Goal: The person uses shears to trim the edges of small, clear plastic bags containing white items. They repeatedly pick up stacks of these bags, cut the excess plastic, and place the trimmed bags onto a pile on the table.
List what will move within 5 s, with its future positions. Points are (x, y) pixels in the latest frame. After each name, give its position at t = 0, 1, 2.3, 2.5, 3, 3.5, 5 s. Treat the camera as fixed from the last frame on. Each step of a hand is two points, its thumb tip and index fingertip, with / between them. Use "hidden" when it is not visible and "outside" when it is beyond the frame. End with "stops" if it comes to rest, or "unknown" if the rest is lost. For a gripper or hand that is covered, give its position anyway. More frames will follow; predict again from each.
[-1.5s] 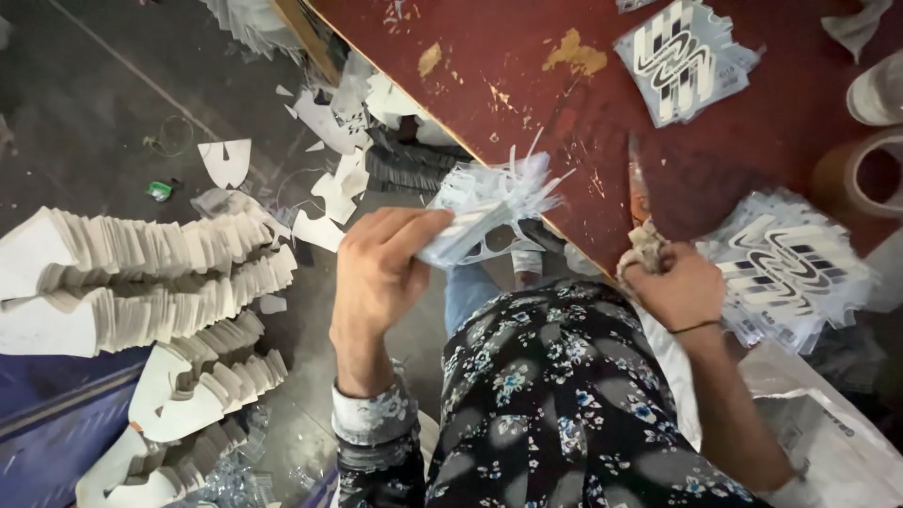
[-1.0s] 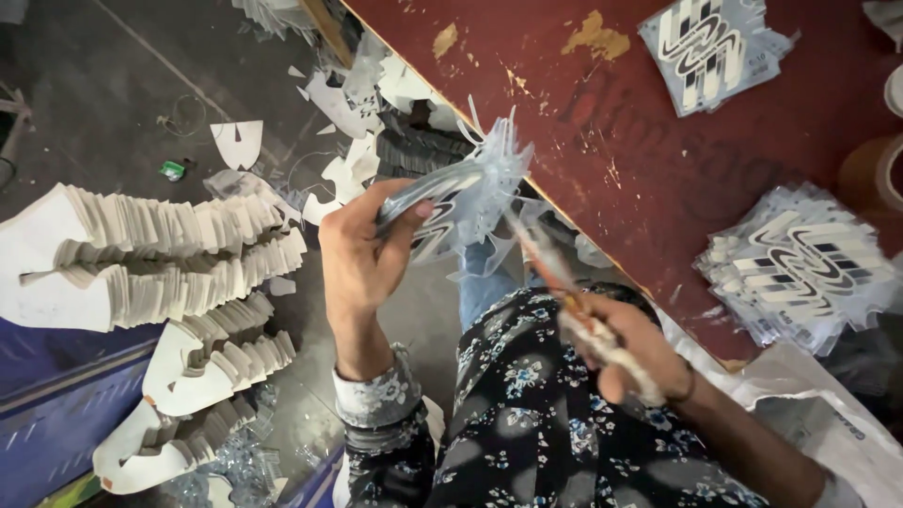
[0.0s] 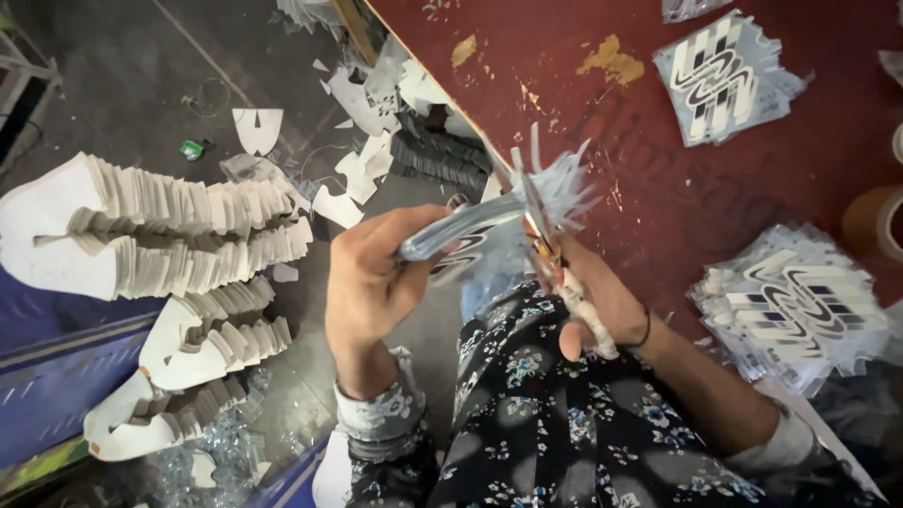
large shears with cloth-wrapped handles: (553, 261) (563, 270) (571, 282) (526, 298) (521, 295) (520, 255) (557, 261)
stack of printed clear plastic pieces: (487, 226) (492, 258) (416, 197) (399, 183) (421, 201) (446, 212) (492, 203)
left hand: (434, 238)/(445, 219) (475, 258)/(476, 231) (393, 188)/(387, 169) (369, 168)/(356, 153) (382, 194)/(378, 177) (417, 203)/(420, 193) (472, 185)/(467, 171)
right hand: (580, 354)/(529, 224) (538, 325)/(530, 244) (579, 367)/(561, 335) (549, 380)/(550, 344) (531, 376)/(521, 341) (526, 360)/(503, 242) (544, 318)/(540, 248)

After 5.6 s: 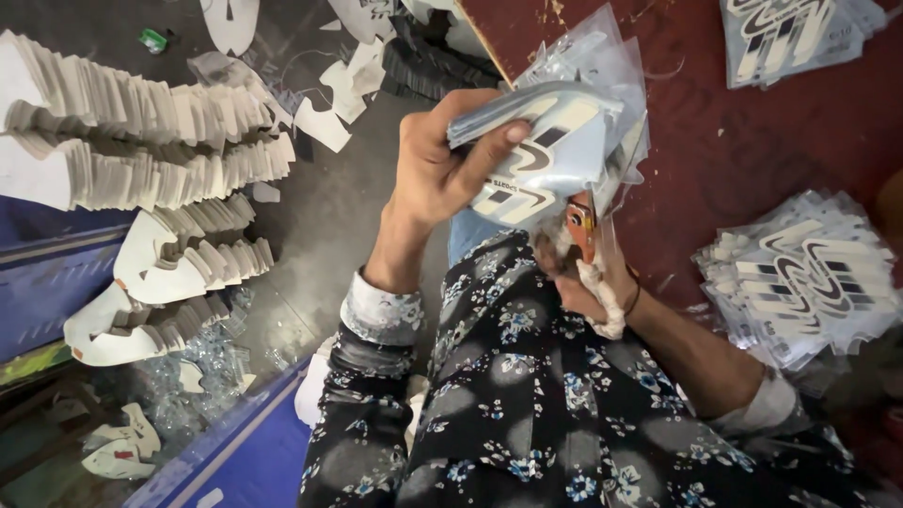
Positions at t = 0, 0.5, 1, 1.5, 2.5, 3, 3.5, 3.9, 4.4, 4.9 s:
large shears with cloth-wrapped handles: (583, 226) (576, 234) (581, 238) (583, 249) (580, 259) (586, 260) (590, 268) (598, 283) (627, 239) (557, 213)
stack of printed clear plastic pieces: (536, 148) (535, 158) (542, 170) (540, 180) (539, 180) (534, 181) (540, 184) (555, 201) (482, 113) (530, 6)
left hand: (518, 131)/(516, 102) (509, 143)/(507, 117) (516, 154)/(511, 126) (519, 167)/(521, 141) (520, 162)/(522, 136) (514, 161)/(512, 132) (522, 165)/(520, 136) (533, 181)/(541, 159) (458, 95)/(458, 70) outside
right hand: (573, 250)/(564, 203) (559, 273)/(546, 242) (580, 256)/(545, 256) (546, 296)/(545, 243) (537, 327)/(521, 241) (555, 320)/(557, 286) (591, 264)/(563, 263) (547, 314)/(542, 263) (575, 326)/(582, 263) (566, 330)/(508, 226)

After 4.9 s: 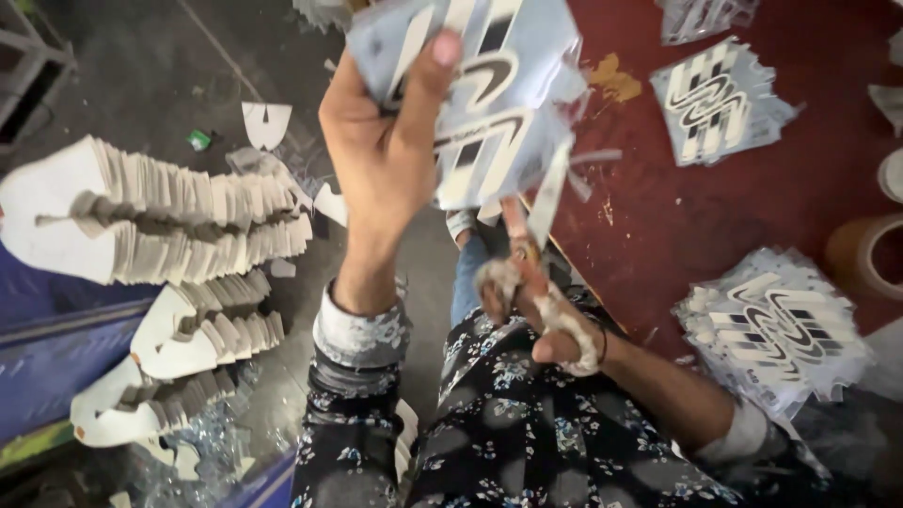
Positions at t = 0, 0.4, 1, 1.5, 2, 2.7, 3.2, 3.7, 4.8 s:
large shears with cloth-wrapped handles: (528, 254) (565, 244) (615, 277) (621, 262) (616, 275) (622, 282) (598, 288) (582, 288) (753, 297)
stack of printed clear plastic pieces: (477, 99) (449, 112) (472, 139) (511, 124) (512, 129) (522, 139) (534, 151) (552, 154) (526, 136)
left hand: (436, 56)/(433, 43) (413, 79)/(411, 64) (438, 107)/(436, 88) (475, 93)/(469, 77) (485, 100)/(479, 85) (493, 114)/(491, 93) (500, 118)/(498, 98) (521, 116)/(513, 92) (525, 77)/(532, 63)
right hand: (540, 354)/(490, 269) (540, 281)/(497, 241) (518, 345)/(513, 261) (532, 333)/(533, 273) (535, 330)/(532, 296) (537, 375)/(533, 254) (530, 330)/(528, 288) (547, 305)/(528, 272) (580, 349)/(544, 283)

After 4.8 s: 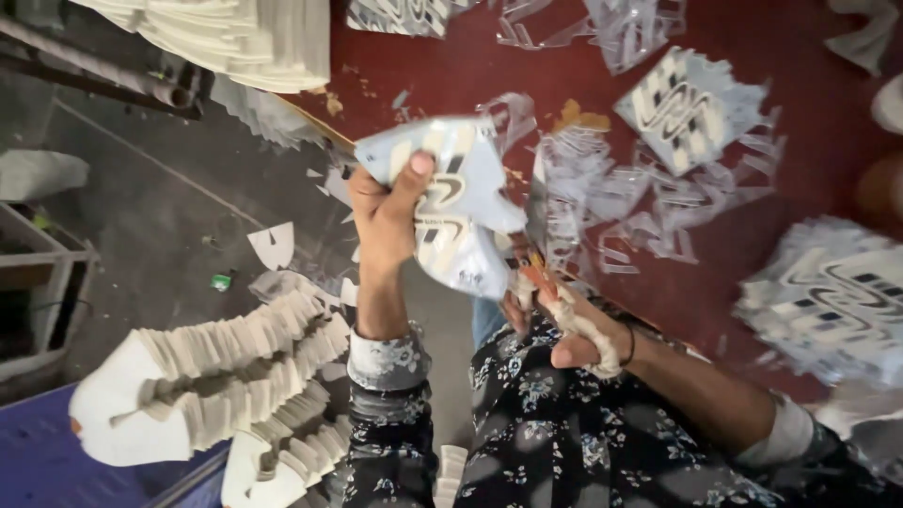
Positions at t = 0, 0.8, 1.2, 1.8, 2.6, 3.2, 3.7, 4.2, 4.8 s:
large shears with cloth-wrapped handles: (542, 275) (549, 185) (542, 164) (571, 137) (654, 298) (695, 275) stops
stack of printed clear plastic pieces: (444, 200) (469, 146) (484, 119) (494, 155) (451, 205) (450, 220) (437, 212) (420, 220) (573, 169)
heap of clear plastic offcuts: (621, 198) (621, 198) (621, 198) (621, 198) (621, 198) (594, 178) (589, 166) (593, 90) outside
left hand: (420, 161)/(425, 147) (489, 106)/(495, 98) (508, 88)/(511, 88) (517, 113)/(518, 116) (442, 182)/(445, 182) (430, 195)/(433, 191) (411, 182)/(415, 182) (405, 183)/(408, 177) (553, 131)/(561, 129)
right hand: (560, 357)/(520, 309) (538, 235)/(547, 168) (524, 195)/(518, 172) (533, 211)/(545, 157) (644, 338)/(679, 341) (632, 209)/(730, 163) (533, 210)/(574, 165) unknown

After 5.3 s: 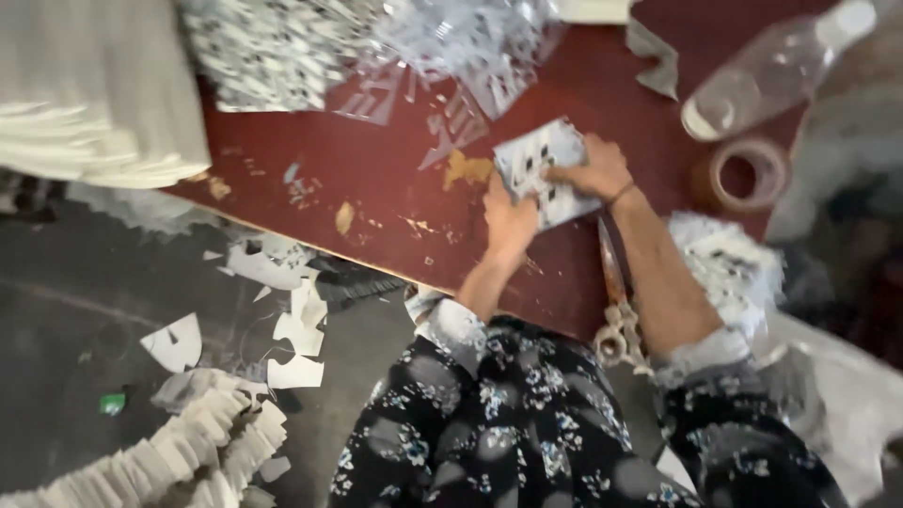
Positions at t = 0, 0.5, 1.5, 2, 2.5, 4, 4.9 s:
stack of printed clear plastic pieces: (547, 172) (531, 139) (659, 141) stops
stack of printed clear plastic pieces: (550, 172) (511, 162) (659, 141) stops
heap of clear plastic offcuts: (473, 40) (473, 40) (473, 40) (477, 13) (475, 37) (503, 38) (503, 38)
loose bundle of untrimmed printed plastic pieces: hidden hidden hidden outside outside outside (403, 203)
left hand: (527, 188)/(490, 161) (491, 219)/(458, 181) (351, 297)/(339, 280) (269, 374)/(262, 368) (282, 394)/(276, 393) (316, 405)/(309, 405) (374, 295)/(369, 276)
right hand: (544, 166)/(574, 151) (526, 204)/(514, 171) (403, 180)/(387, 113) (456, 84)/(450, 72) (458, 54)/(455, 42) outside (453, 266)/(433, 254)

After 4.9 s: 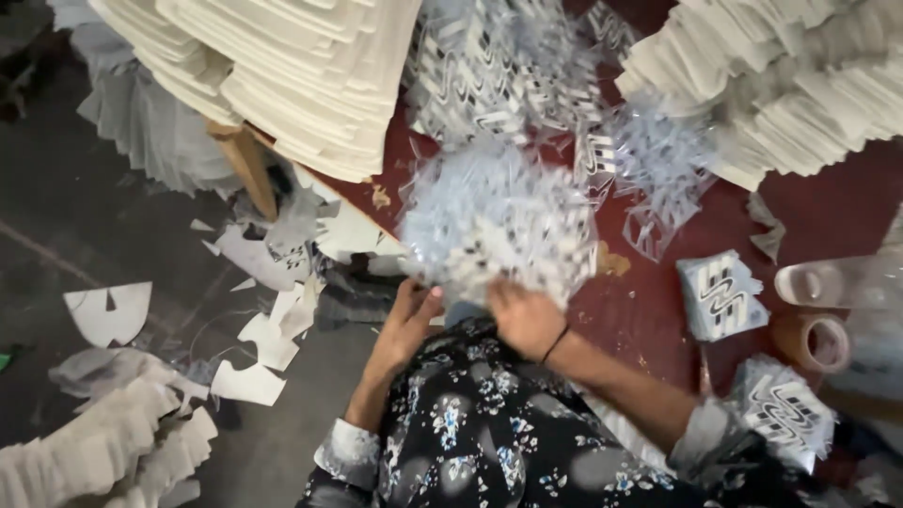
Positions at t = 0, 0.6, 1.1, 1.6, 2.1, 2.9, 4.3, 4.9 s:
loose bundle of untrimmed printed plastic pieces: (501, 226) (500, 234) (492, 204) (483, 179) (484, 180) (484, 219) (439, 218) (439, 218)
single printed clear plastic piece: (611, 28) (611, 28) (611, 28) (554, 12) (556, 85) (561, 270) (515, 242) (515, 242)
left hand: (435, 293)/(426, 276) (446, 246)/(427, 211) (440, 215)/(417, 193) (431, 191)/(407, 174) (434, 190)/(412, 168) (416, 278)/(388, 258) (344, 413)/(375, 366) (337, 419)/(371, 349)
right hand: (508, 301)/(495, 283) (606, 157)/(607, 149) (550, 88)/(550, 86) (558, 21)/(555, 15) unknown

